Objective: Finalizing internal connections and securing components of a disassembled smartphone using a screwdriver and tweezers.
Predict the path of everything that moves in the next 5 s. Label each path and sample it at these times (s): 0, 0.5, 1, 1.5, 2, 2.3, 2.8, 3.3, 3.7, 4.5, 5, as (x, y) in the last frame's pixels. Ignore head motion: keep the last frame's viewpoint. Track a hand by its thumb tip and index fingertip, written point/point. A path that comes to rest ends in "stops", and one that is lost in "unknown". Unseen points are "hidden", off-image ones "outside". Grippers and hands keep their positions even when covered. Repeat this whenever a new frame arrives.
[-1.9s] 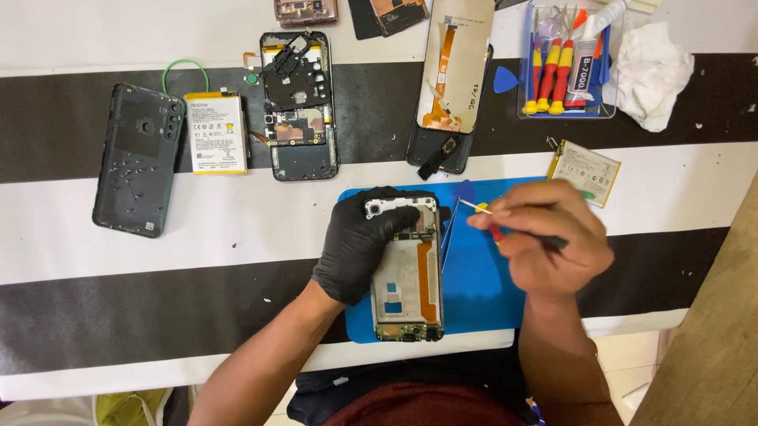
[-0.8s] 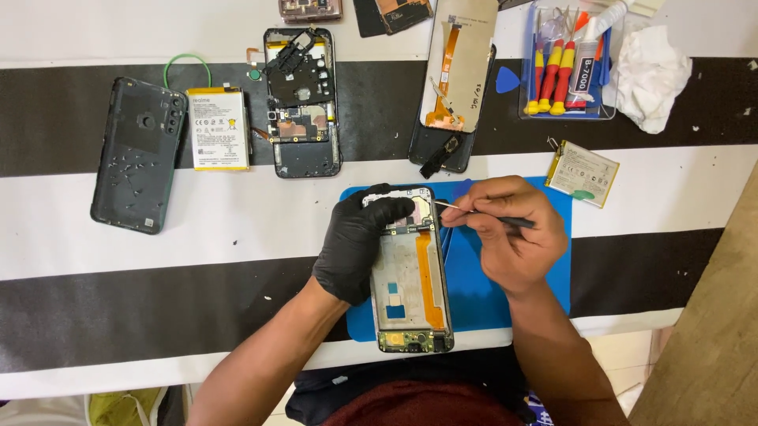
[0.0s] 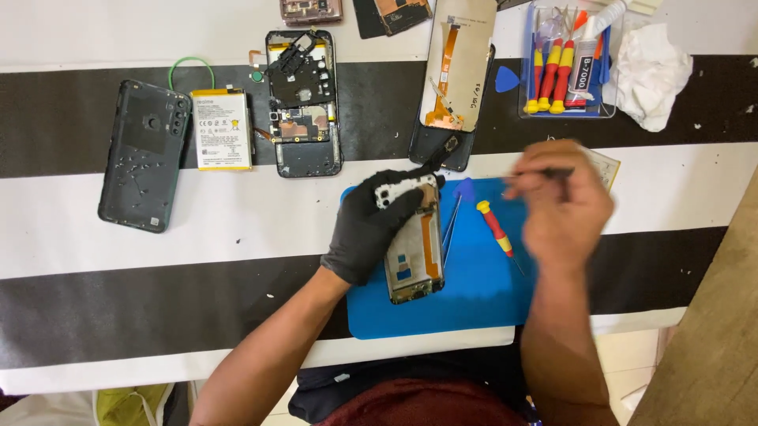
open phone chassis with orange flex cable: (410, 241) (418, 243) (424, 243) (427, 245) (427, 251) (428, 246) (427, 247) (427, 243) stops
small black screwdriver: (542, 174) (468, 223) stops
red and yellow screwdriver: (497, 233) (494, 225) (503, 179) (482, 197) (481, 200) (477, 199) (468, 196) (460, 178) (452, 173) (466, 157) (448, 171)
left hand: (430, 191)/(413, 176) (424, 188)/(413, 172) (437, 192)/(432, 174) (429, 195)/(432, 177) (430, 203)/(433, 182) (432, 195)/(434, 175) (434, 195)/(434, 179) (425, 184)/(427, 167) stops
right hand: (521, 169)/(525, 171) (487, 235)/(506, 202) (497, 186)/(562, 149) (471, 197)/(537, 184) (485, 201)/(537, 186) (470, 199)/(523, 182) (457, 200)/(506, 184) (441, 186)/(477, 159) (433, 177)/(474, 145) (453, 161)/(496, 123) (451, 173)/(458, 143)

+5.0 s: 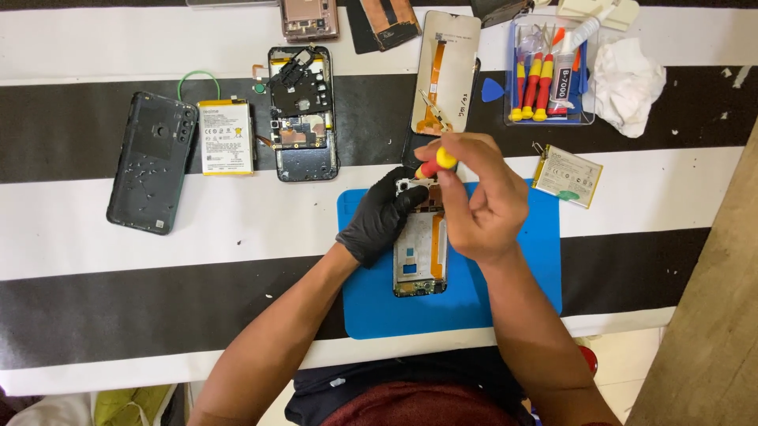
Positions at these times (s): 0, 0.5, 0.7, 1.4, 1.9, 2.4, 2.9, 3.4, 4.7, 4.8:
red and yellow screwdriver: (434, 166) (444, 163) (451, 163) (524, 194) (496, 210) (497, 206) (506, 185) (510, 179) (503, 197) (503, 196)
left hand: (423, 188)/(420, 172) (432, 184)/(428, 167) (426, 188)/(424, 173) (423, 190)/(427, 178) (425, 194)/(418, 177) (428, 190)/(421, 183) (429, 194)/(416, 176) (429, 194)/(420, 182) (441, 203)/(420, 174) (441, 203)/(420, 174)
right hand: (438, 170)/(443, 141) (424, 178)/(458, 134) (449, 163)/(465, 134) (526, 176)/(545, 144) (490, 192)/(505, 168) (492, 191)/(509, 168) (500, 194)/(528, 149) (510, 181)/(557, 151) (511, 201)/(562, 187) (510, 199)/(560, 184)

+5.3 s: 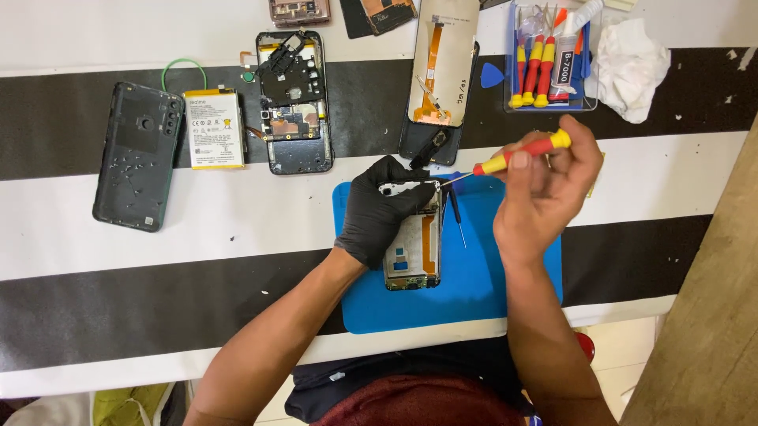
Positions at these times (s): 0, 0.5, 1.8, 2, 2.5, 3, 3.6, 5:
red and yellow screwdriver: (515, 155) (507, 146) (468, 207) stops
metal tweezers: (444, 214) (444, 214) (507, 199) (517, 187) (497, 180) (495, 181) (494, 164) (493, 171)
right hand: (525, 154)/(569, 124) (523, 140)/(550, 111) (493, 216)/(500, 215) (496, 191)/(502, 183) (476, 186)/(475, 176) (474, 182)/(474, 176) (473, 174)/(472, 170) (475, 183)/(475, 173)

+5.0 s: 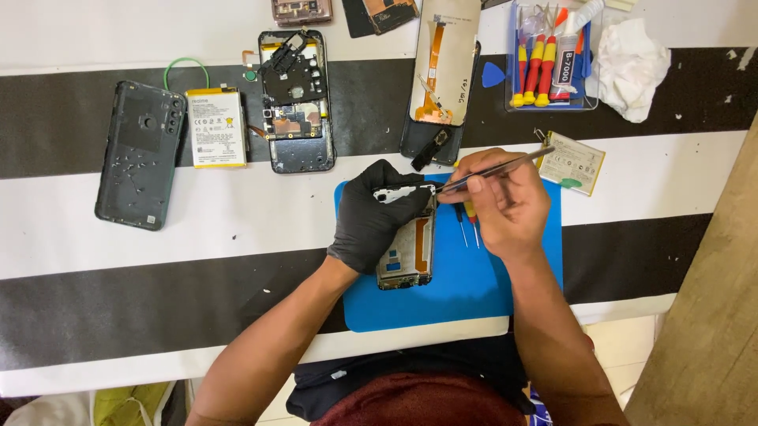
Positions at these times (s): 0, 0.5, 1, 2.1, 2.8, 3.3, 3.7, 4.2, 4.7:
open phone chassis with orange flex cable: (406, 239) (404, 236) (403, 237) (408, 240) (405, 243) (406, 245) (407, 247) (409, 250) (411, 264)
metal tweezers: (495, 169) (499, 209) (480, 211) (462, 180) (457, 184) (461, 189) (456, 182) (524, 199) (488, 205)
left hand: (435, 186)/(406, 164) (426, 175)/(412, 178) (422, 178)/(410, 183) (430, 190)/(415, 184) (430, 193)/(414, 182) (431, 201)/(414, 186) (436, 197)/(418, 180) (430, 188)/(420, 180) (425, 195)/(420, 186)
right hand: (477, 181)/(477, 171) (477, 200)/(480, 194) (459, 199)/(460, 195) (440, 200)/(438, 188) (440, 206)/(435, 196) (440, 206)/(439, 203) (436, 200)/(434, 193) (517, 203)/(491, 194) (456, 203)/(465, 195)

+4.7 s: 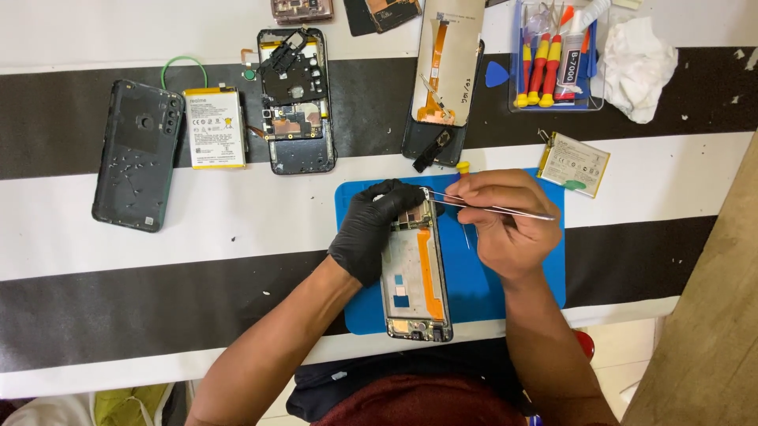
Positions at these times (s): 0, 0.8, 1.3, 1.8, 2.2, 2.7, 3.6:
open phone chassis with orange flex cable: (412, 266) (412, 267) (409, 258) (412, 265) (421, 276) (424, 283) (421, 239)
metal tweezers: (491, 208) (486, 216) (497, 218) (497, 218) (529, 210) (501, 199) (500, 212)
left hand: (426, 197)/(422, 187) (433, 199)/(427, 192) (437, 196)/(424, 186) (434, 199)/(429, 193) (443, 214)/(441, 207) (444, 226)/(442, 216) (426, 190)/(426, 181)
right hand: (459, 206)/(468, 198) (448, 208)/(456, 202) (462, 213)/(470, 207) (461, 213)/(469, 209) (514, 220)/(509, 211) (499, 202)/(491, 196) (472, 210)/(474, 202)

